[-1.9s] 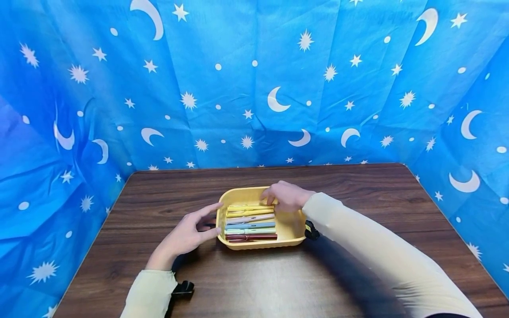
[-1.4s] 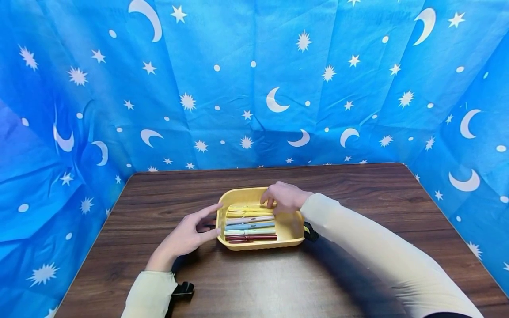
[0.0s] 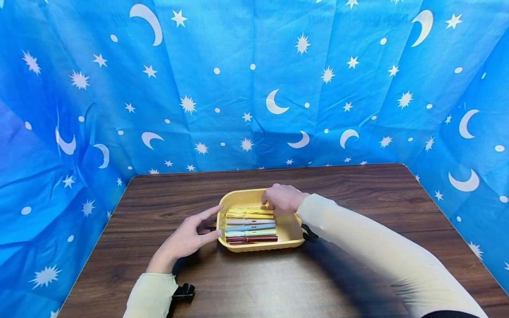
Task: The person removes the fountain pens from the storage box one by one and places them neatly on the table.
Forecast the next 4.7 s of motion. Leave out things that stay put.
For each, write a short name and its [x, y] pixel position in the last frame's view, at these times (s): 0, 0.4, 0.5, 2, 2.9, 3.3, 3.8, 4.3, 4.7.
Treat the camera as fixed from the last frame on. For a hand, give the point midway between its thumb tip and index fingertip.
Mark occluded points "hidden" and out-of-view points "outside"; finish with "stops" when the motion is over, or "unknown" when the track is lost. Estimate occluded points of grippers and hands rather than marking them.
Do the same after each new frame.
yellow fountain pen: [251, 211] [250, 212] [250, 211] [253, 208] [269, 199] [291, 192] [321, 191] [336, 196] [334, 202]
right hand: [257, 207] [253, 206] [252, 206] [249, 202] [270, 193] [291, 188] [319, 187] [333, 191] [332, 196]

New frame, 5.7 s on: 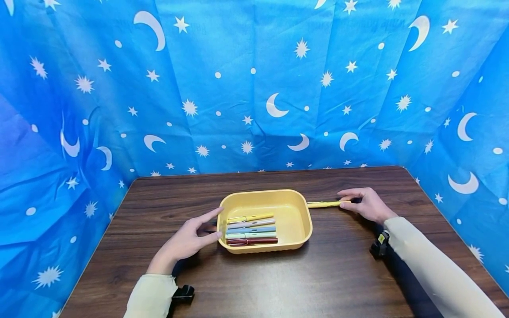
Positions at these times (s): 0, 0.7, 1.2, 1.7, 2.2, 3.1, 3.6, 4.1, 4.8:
yellow fountain pen: [328, 204] [329, 203] [328, 203] [329, 203] [328, 203] [344, 203] stops
right hand: [326, 198] [328, 199] [328, 199] [328, 198] [328, 197] [293, 183] [272, 184] [256, 190] [254, 205]

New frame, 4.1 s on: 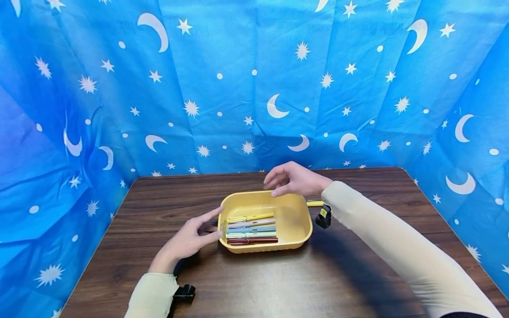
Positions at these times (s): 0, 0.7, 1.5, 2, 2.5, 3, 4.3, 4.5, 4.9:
right hand: [257, 190] [255, 204] [251, 211] [253, 212] [257, 215] [258, 214] [256, 214] stops

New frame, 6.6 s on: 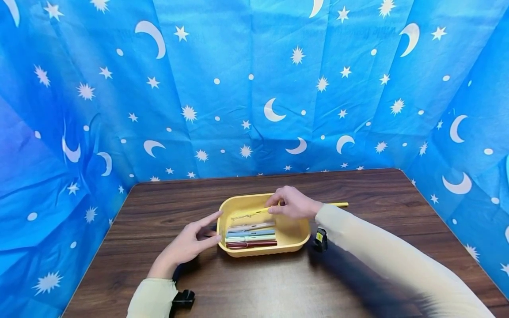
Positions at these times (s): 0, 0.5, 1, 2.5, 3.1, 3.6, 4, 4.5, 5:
yellow fountain pen: [254, 212] [266, 205] [288, 197] [331, 209] [332, 215] stops
right hand: [255, 209] [269, 202] [289, 197] [333, 209] [332, 214] stops

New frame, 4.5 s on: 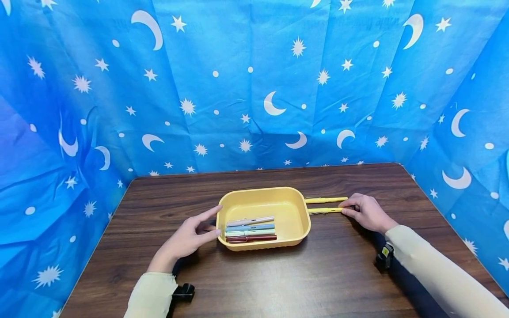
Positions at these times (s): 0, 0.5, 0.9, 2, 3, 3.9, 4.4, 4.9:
right hand: [328, 209] [328, 207] [328, 207] [330, 207] [334, 202] [310, 184] [282, 182] [259, 186]

